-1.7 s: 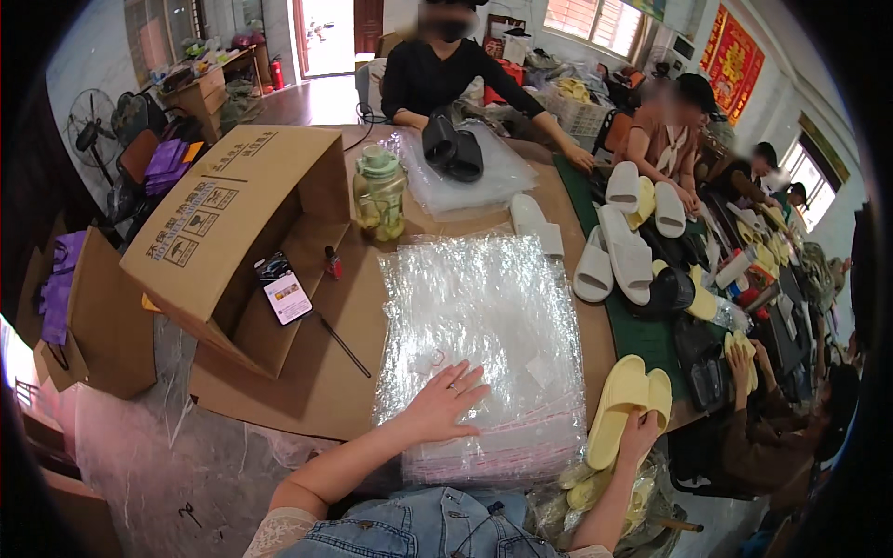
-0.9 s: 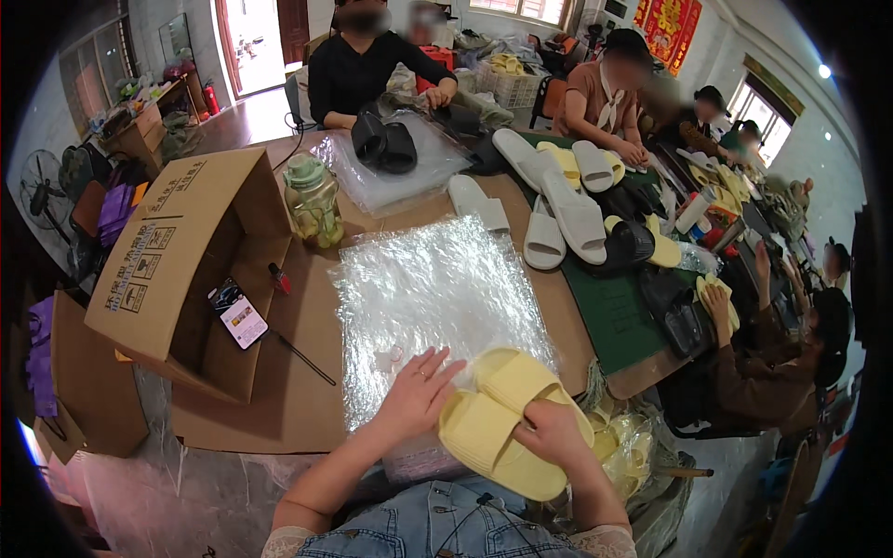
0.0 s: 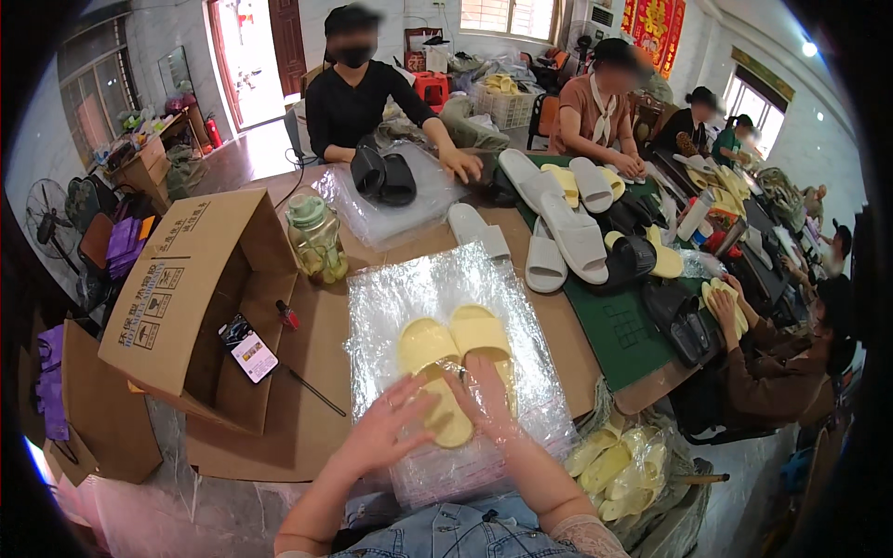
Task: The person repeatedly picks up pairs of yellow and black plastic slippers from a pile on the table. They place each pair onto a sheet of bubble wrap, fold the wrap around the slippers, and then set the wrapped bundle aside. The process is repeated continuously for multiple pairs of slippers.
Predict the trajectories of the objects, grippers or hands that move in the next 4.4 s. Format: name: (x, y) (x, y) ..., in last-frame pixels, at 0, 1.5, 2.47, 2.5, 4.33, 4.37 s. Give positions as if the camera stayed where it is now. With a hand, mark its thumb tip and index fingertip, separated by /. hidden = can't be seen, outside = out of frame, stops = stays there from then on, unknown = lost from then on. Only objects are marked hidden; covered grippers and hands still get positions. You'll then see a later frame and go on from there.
left hand: (433, 437)/(436, 397) (425, 383)/(419, 348) stops

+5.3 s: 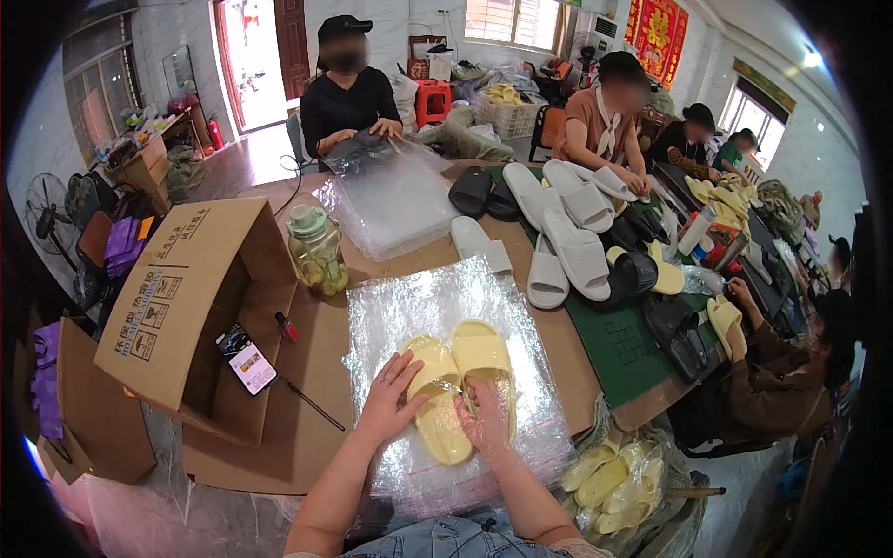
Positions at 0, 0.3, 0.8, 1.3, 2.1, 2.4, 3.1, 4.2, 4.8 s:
pair of yellow slippers: (459, 386) (459, 386) (458, 387) (453, 388) (443, 389) (441, 388) (449, 393) (536, 412) (616, 487)
clear plastic bag: (456, 382) (456, 382) (457, 382) (451, 386) (432, 388) (430, 387) (438, 392) (540, 408) (619, 482)
left hand: (426, 399)/(419, 364) (425, 399)/(419, 364) (425, 399)/(420, 364) (425, 398)/(420, 364) (433, 396)/(426, 359) (433, 397)/(425, 361) (433, 398)/(426, 360) (416, 395)/(402, 361) (401, 395)/(395, 361)
right hand: (458, 400)/(468, 379) (457, 399)/(468, 380) (457, 399)/(468, 381) (455, 397)/(465, 379) (467, 398)/(476, 379) (466, 398)/(476, 380) (483, 511)/(463, 490) (530, 419)/(541, 424) (586, 494)/(592, 498)

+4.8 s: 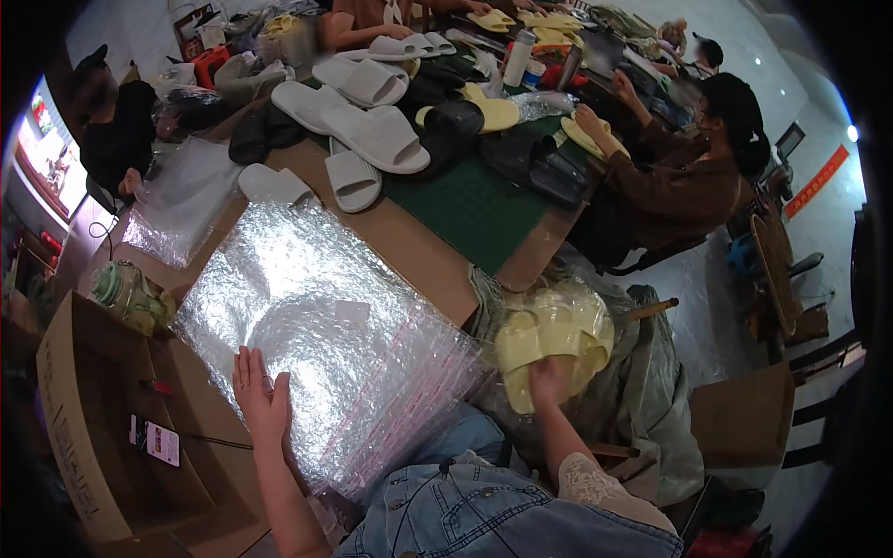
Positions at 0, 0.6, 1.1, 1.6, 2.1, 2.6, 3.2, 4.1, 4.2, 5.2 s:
pair of yellow slippers: (553, 349) (554, 339) (532, 370) (536, 379) (536, 379) (536, 379) (536, 379) hidden hidden hidden
pair of black slippers: (537, 165) (537, 165) (537, 165) (537, 165) (537, 165) (537, 165) (537, 165) (537, 165) (537, 165) (467, 234)
clear plastic bag: (553, 343) (556, 335) (534, 366) (538, 375) (538, 375) (538, 375) (538, 375) hidden hidden hidden
gray-green woven sack: (607, 393) (607, 393) (607, 393) (592, 393) (586, 383) (582, 387) (580, 365) (582, 365) (560, 358) (560, 358)
left hand: (282, 377)/(256, 350) (281, 377)/(257, 350) (283, 378)/(257, 350) (282, 377)/(257, 350) (282, 378)/(257, 352) (277, 379)/(254, 354) (273, 388)/(254, 363) (277, 380)/(258, 357) (277, 381)/(258, 357) (297, 368)/(272, 349)
right hand: (533, 360)/(542, 361) (554, 359)/(564, 353) (531, 385)/(544, 378) (486, 410)/(491, 408) (506, 458)/(518, 462) (544, 304)/(550, 293) (589, 246)/(589, 236) (591, 251)/(594, 233) (580, 240)/(583, 221) (485, 212)/(501, 197)

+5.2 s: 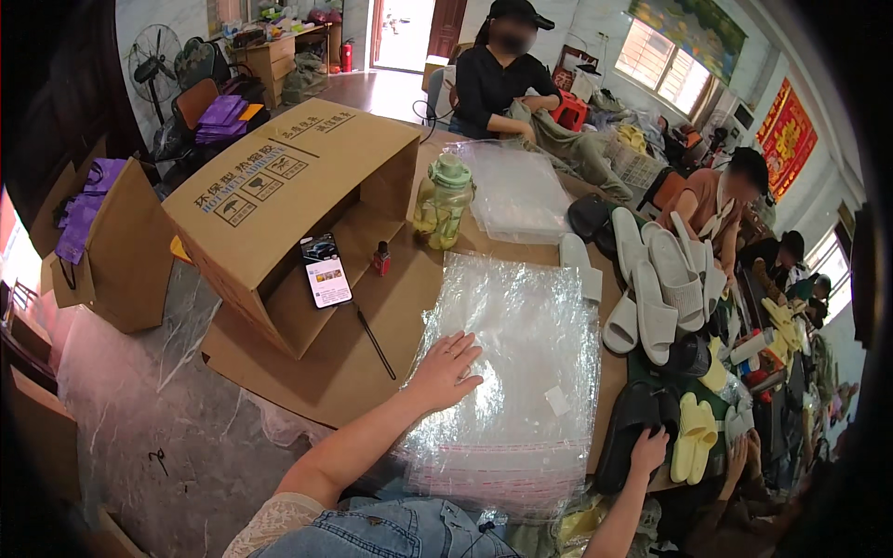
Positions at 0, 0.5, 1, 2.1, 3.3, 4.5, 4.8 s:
pair of black slippers: (638, 430) (637, 433) (620, 488) (526, 431) (538, 385) (562, 449) (623, 526)
clear plastic bag: (509, 377) (509, 377) (509, 377) (501, 383) (518, 377) (555, 444) (626, 527)
left hand: (479, 380)/(477, 350) (474, 379)/(474, 349) (485, 449)/(502, 410) (524, 464)/(548, 444) (487, 385)/(498, 345) (480, 381)/(481, 345) (464, 381)/(470, 344)
right hand: (649, 427)/(664, 428) (642, 431)/(646, 439) (618, 495)/(616, 498) (511, 434)/(523, 438) (511, 518)/(506, 507) (554, 454)/(559, 465) (615, 537)/(611, 543)

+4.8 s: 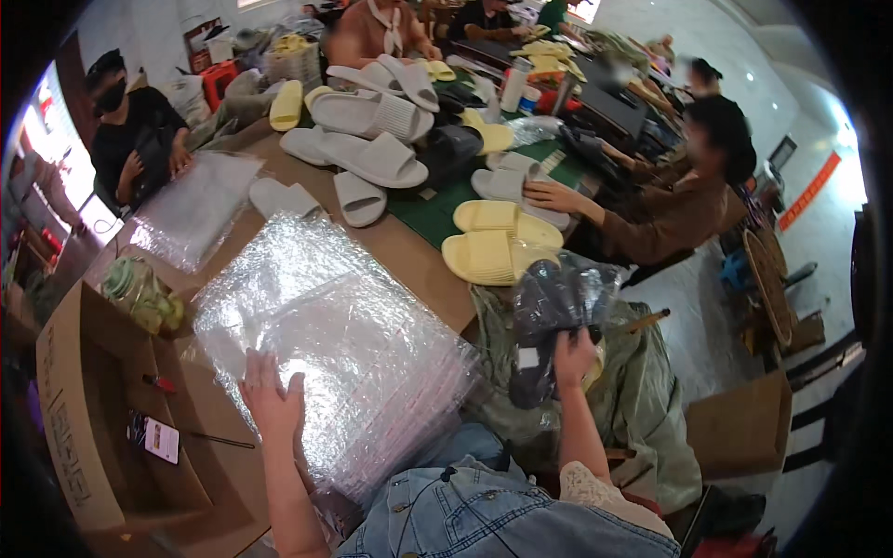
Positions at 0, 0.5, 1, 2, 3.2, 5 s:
pair of black slippers: (555, 321) (573, 364) (557, 348) (519, 387) stops
pair of yellow slippers: (502, 241) (502, 241) (502, 241) (470, 276) (409, 342) (313, 336)
clear plastic bag: (561, 315) (574, 358) (559, 341) (528, 375) stops
clear plastic bag: (332, 349) (332, 349) (332, 349) (332, 349) (302, 350) (317, 336)
left hand: (298, 382)/(269, 356) (307, 374)/(253, 333) (297, 348)/(247, 315) (307, 352)/(276, 321) (342, 400)/(334, 377) (316, 382)/(285, 344)
right hand: (564, 329)/(569, 335) (578, 359)/(581, 364) (580, 343)/(582, 347) (483, 268)/(480, 257) (421, 336)/(408, 315) (334, 354)/(331, 327)

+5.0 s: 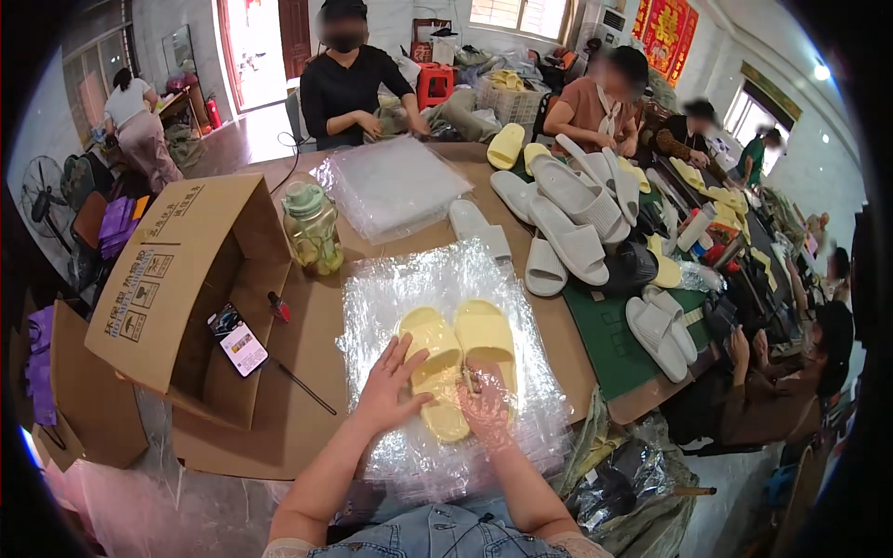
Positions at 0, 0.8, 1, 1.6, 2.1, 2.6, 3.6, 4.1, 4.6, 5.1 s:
pair of yellow slippers: (458, 363) (458, 365) (458, 364) (459, 366) (458, 365) (458, 364) (454, 362) (498, 394) (643, 489) (578, 464)
clear plastic bag: (455, 363) (454, 365) (454, 364) (455, 365) (454, 364) (455, 363) (452, 360) (498, 392) (642, 488) (576, 462)
right hand: (458, 384)/(469, 362) (462, 385)/(471, 365) (461, 385)/(471, 364) (461, 385)/(471, 365) (461, 386)/(470, 365) (464, 387)/(473, 368) (448, 359)/(470, 362) (497, 394)/(508, 403) (644, 482)/(646, 490) (568, 448)/(572, 444)

